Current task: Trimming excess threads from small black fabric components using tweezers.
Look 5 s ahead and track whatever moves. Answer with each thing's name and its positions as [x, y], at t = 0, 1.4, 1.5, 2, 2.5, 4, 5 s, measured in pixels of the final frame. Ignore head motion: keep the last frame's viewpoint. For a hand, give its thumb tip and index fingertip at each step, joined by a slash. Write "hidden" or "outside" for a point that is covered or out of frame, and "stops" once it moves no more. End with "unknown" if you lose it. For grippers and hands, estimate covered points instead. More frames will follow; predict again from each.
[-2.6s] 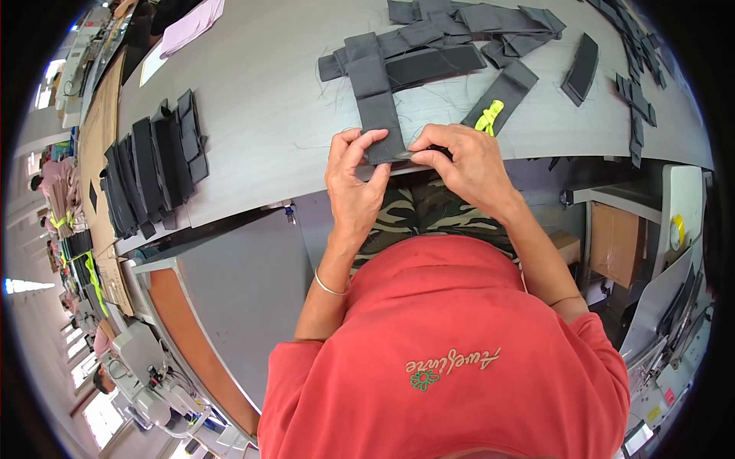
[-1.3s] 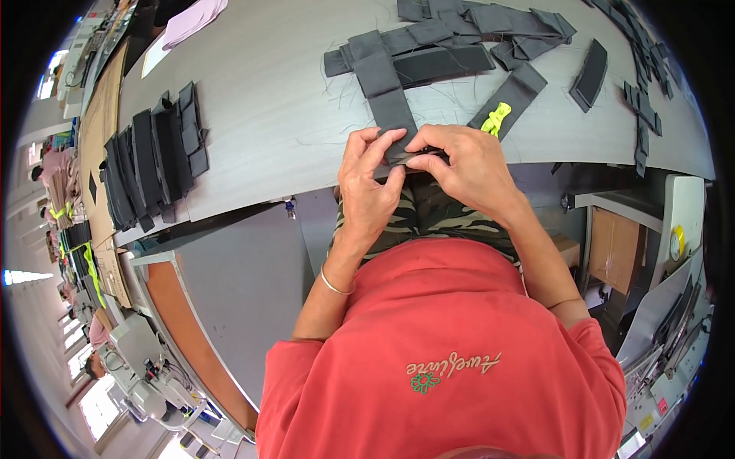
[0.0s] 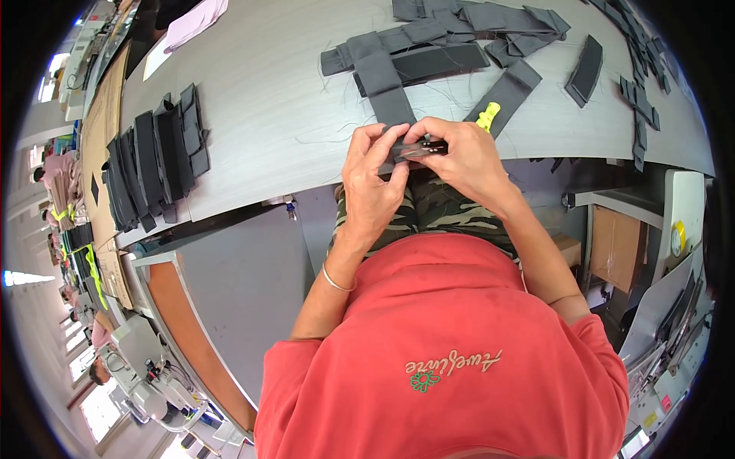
black fabric strip: [386, 101] [413, 108] [413, 109] [410, 114] [360, 103] [329, 100] [326, 113]
thread snips with yellow ribbon: [425, 148] [426, 126] [425, 127] [437, 124] [407, 143] [426, 122] [426, 130]
left hand: [397, 162]/[402, 128] [390, 160]/[381, 166] [391, 162]/[383, 166] [381, 167]/[375, 171] [363, 154]/[336, 131] [356, 122]/[333, 97] [364, 140]/[334, 111]
right hand: [414, 151]/[416, 141] [419, 132]/[418, 114] [419, 132]/[417, 120] [425, 123]/[422, 116] [385, 162]/[383, 112] [419, 130]/[413, 114] [411, 127]/[403, 125]

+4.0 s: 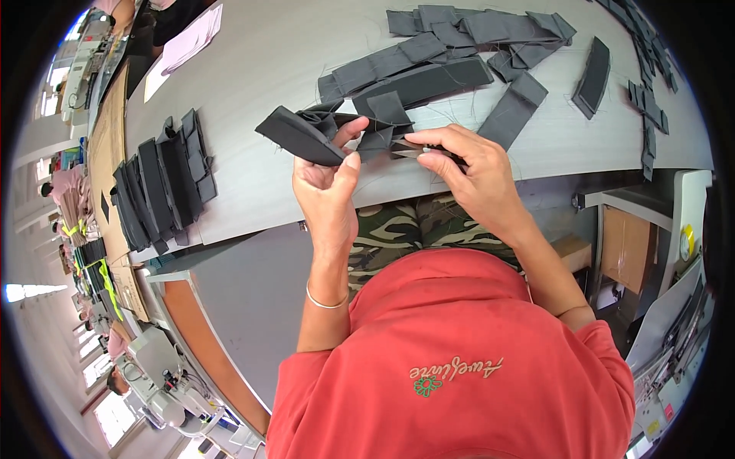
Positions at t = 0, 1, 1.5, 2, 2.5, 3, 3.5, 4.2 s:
black fabric strip: [327, 132] [325, 146] [335, 152] [324, 151] [376, 162] [388, 181] [383, 200] [385, 216]
thread snips with yellow ribbon: [427, 150] [428, 157] [409, 155] [404, 158] [436, 134] [414, 113] [428, 111] hidden
left hand: [356, 153]/[331, 127] [365, 172]/[333, 144] [376, 179]/[339, 141] [364, 170]/[337, 134] [377, 156]/[340, 122] [388, 174]/[371, 127] [382, 191]/[376, 137] [380, 208]/[388, 159]
right hand: [420, 160]/[414, 142] [413, 156]/[404, 151] [401, 161]/[394, 148] [403, 157]/[391, 150] [425, 141]/[412, 120] [412, 120]/[405, 104] [440, 121]/[395, 121] [478, 78]/[453, 52]

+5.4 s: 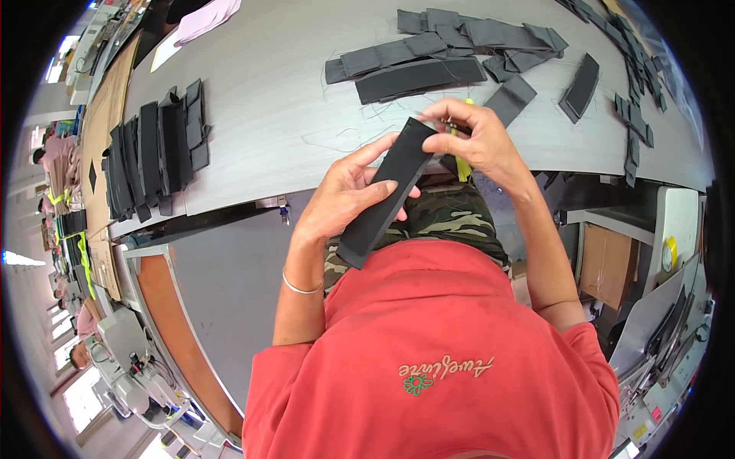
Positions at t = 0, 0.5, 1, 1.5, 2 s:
black fabric strip: [387, 190] [387, 179] [383, 160] [388, 162] [373, 166]
thread snips with yellow ribbon: [450, 126] [413, 184] [410, 142] [408, 143] [434, 139]
left hand: [395, 184]/[397, 136] [375, 146]/[357, 138] [382, 159]/[376, 113] [387, 165]/[382, 115] [367, 142]/[375, 134]
right hand: [424, 136]/[424, 125] [419, 170]/[397, 160] [399, 147]/[396, 135] [402, 140]/[399, 136] [423, 137]/[417, 132]

